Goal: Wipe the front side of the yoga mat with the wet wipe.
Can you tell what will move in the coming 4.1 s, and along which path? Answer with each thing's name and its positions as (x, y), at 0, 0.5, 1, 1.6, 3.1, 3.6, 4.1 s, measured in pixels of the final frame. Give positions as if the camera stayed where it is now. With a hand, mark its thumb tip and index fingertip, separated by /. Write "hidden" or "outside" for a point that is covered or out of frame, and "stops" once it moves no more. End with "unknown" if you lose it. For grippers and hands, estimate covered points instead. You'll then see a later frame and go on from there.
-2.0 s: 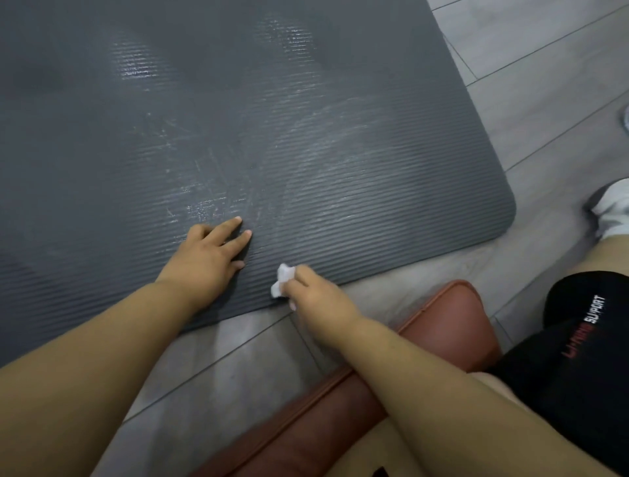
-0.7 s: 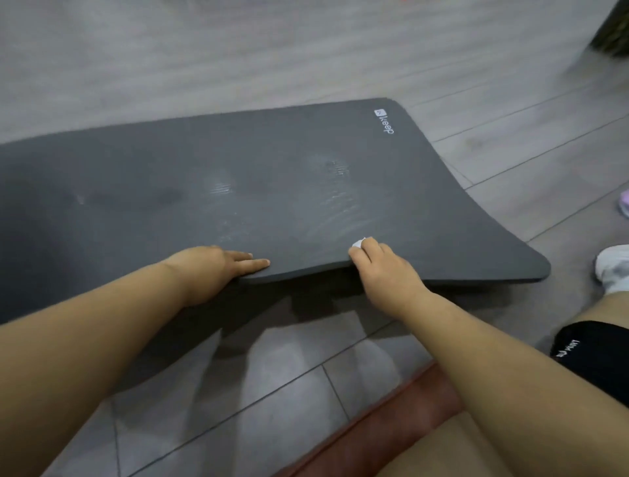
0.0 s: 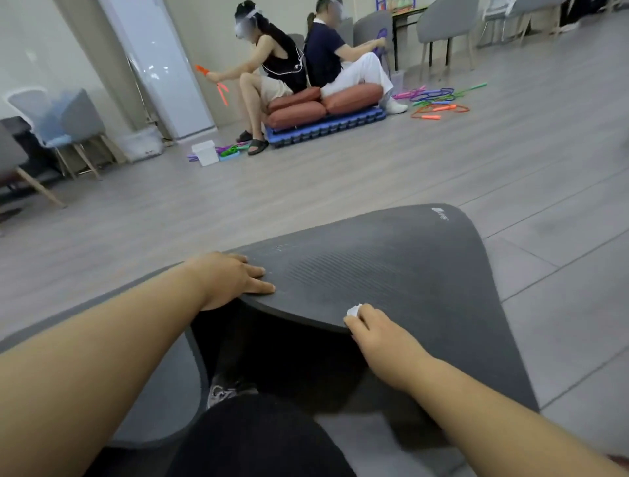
gray yoga mat: (295, 266) (308, 301) (334, 306) (328, 308) (347, 309) stops
white wet wipe: (354, 311) (425, 371) (487, 373) (460, 394) (498, 368) (498, 352) (498, 337)
left hand: (232, 280)/(280, 283) (295, 365)/(312, 357) (390, 412)/(401, 369) (350, 402)/(359, 385) (365, 377)/(359, 350) (365, 370)/(359, 357) (360, 367)/(353, 359)
right hand: (362, 335)/(352, 326) (459, 434)/(435, 402) (475, 405)/(473, 367) (455, 423)/(448, 394) (503, 373)/(506, 368) unknown

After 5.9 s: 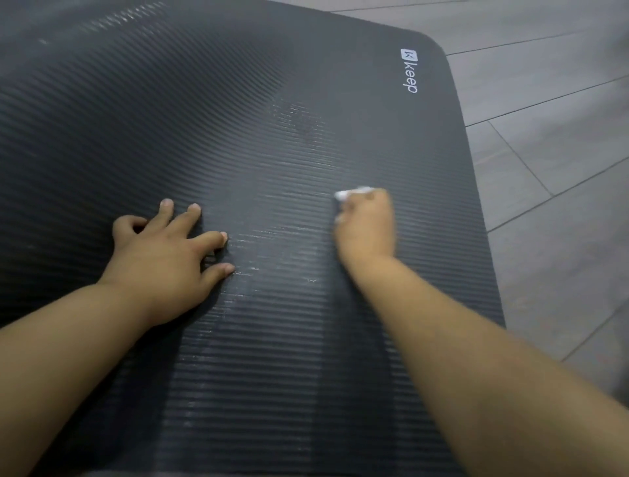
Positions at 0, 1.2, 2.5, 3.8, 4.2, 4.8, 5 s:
white wet wipe: (351, 194) (344, 174) (479, 204) (435, 309) (400, 374) (465, 399) (457, 412)
left hand: (237, 254)/(232, 226) (301, 229)/(289, 187) (336, 260)/(324, 227) (333, 346)/(325, 286) (327, 365)/(321, 307) (310, 411)/(310, 348) (298, 427)/(302, 361)
right hand: (352, 211)/(346, 208) (341, 190)/(333, 186) (485, 211)/(479, 208) (445, 327)/(430, 321) (405, 385)/(399, 387) (464, 406)/(461, 400) (462, 408)/(460, 395)

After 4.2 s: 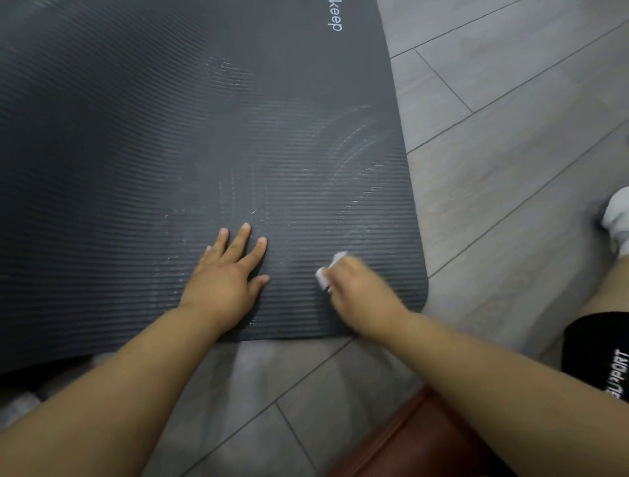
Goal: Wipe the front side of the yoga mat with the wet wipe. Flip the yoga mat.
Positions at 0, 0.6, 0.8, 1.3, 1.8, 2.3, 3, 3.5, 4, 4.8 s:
gray yoga mat: (192, 157) (192, 157) (192, 157) (192, 157) outside outside outside outside (51, 33) outside
white wet wipe: (329, 269) (385, 283) (377, 292) (320, 287) (141, 310) (242, 208) (330, 241) (394, 180) (445, 131) (134, 223)
left hand: (269, 268)/(263, 229) (257, 300)/(255, 258) (249, 311)/(249, 268) (141, 332)/(163, 290) outside outside outside (112, 74)/(185, 10) (293, 207)/(307, 170) outside
right hand: (333, 277)/(329, 279) (383, 287)/(384, 285) (378, 287)/(381, 280) (316, 275)/(312, 273) (142, 352)/(122, 301) (258, 239)/(247, 246) (336, 215)/(322, 221) unknown

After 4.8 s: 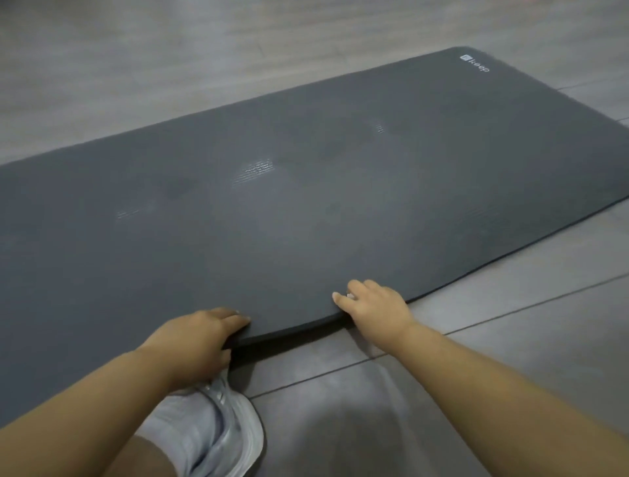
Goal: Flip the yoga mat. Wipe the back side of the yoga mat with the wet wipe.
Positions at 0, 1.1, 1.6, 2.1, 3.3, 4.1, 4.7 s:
gray yoga mat: (285, 207) (368, 181) (365, 189) (464, 200) (420, 208) (447, 239) (435, 276)
white wet wipe: (351, 296) hidden hidden hidden (430, 345) (578, 356) (436, 421)
left hand: (239, 342)/(260, 305) (272, 361)/(274, 332) (256, 364)/(256, 344) (334, 388)/(339, 362) (257, 307)/(300, 293) (411, 409)/(419, 372) (343, 377)/(377, 362)
right hand: (359, 313)/(348, 309) (366, 393)/(330, 338) (338, 413)/(323, 389) (513, 409)/(497, 392) (440, 386)/(397, 331) (564, 349)/(577, 344) (439, 438)/(443, 430)

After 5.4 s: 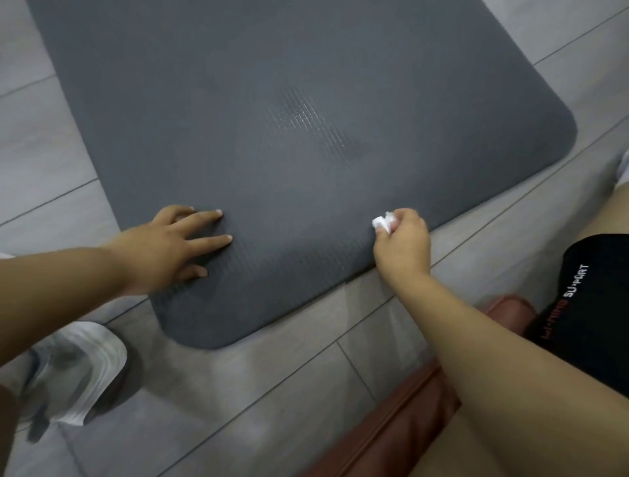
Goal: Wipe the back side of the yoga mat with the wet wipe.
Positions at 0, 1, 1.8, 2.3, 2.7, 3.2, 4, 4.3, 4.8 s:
white wet wipe: (383, 222) (254, 308) (371, 204) (418, 174) (367, 176) (355, 163) (262, 220) (322, 171) (245, 240)
left hand: (197, 276)/(216, 244) (193, 279)/(208, 240) (209, 238)/(215, 200) (219, 243)/(207, 220) (228, 243)/(216, 229) (196, 230)/(201, 200) (182, 232)/(179, 203) (145, 252)/(156, 216) (158, 233)/(167, 198)
right hand: (386, 219)/(396, 213) (269, 306)/(254, 302) (378, 213)/(374, 203) (428, 175)/(427, 171) (371, 180)/(369, 177) (351, 157)/(360, 160) (262, 220)/(262, 229) (317, 166)/(325, 172) (241, 233)/(254, 241)

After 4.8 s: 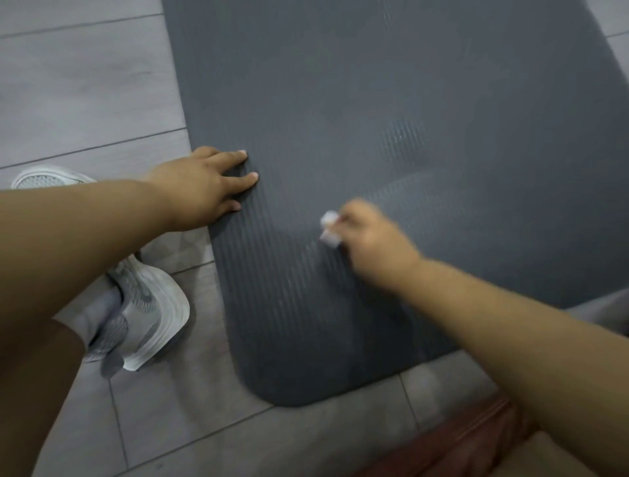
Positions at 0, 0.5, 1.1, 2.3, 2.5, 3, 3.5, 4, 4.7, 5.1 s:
gray yoga mat: (393, 128) (393, 128) (393, 128) (393, 128) (393, 128) (393, 128) (393, 128) (393, 128) (393, 128) (413, 112)
white wet wipe: (330, 228) (399, 199) (443, 134) (412, 139) (345, 182) (297, 171) (334, 150) (343, 175) (388, 353) (425, 305)
left hand: (242, 198)/(257, 164) (248, 194)/(258, 167) (231, 196)/(238, 163) (242, 188)/(250, 155) (245, 189)/(244, 182) (214, 186)/(222, 155) (215, 184)/(223, 157) (228, 181)/(249, 153) (214, 312)/(291, 246) (270, 256)/(306, 211)
right hand: (328, 220)/(340, 232) (394, 199)/(399, 203) (449, 132)/(447, 128) (412, 138)/(417, 146) (347, 191)/(341, 186) (301, 175)/(298, 181) (335, 146)/(334, 154) (349, 181)/(340, 166) (368, 400)/(350, 322) (428, 352)/(397, 298)

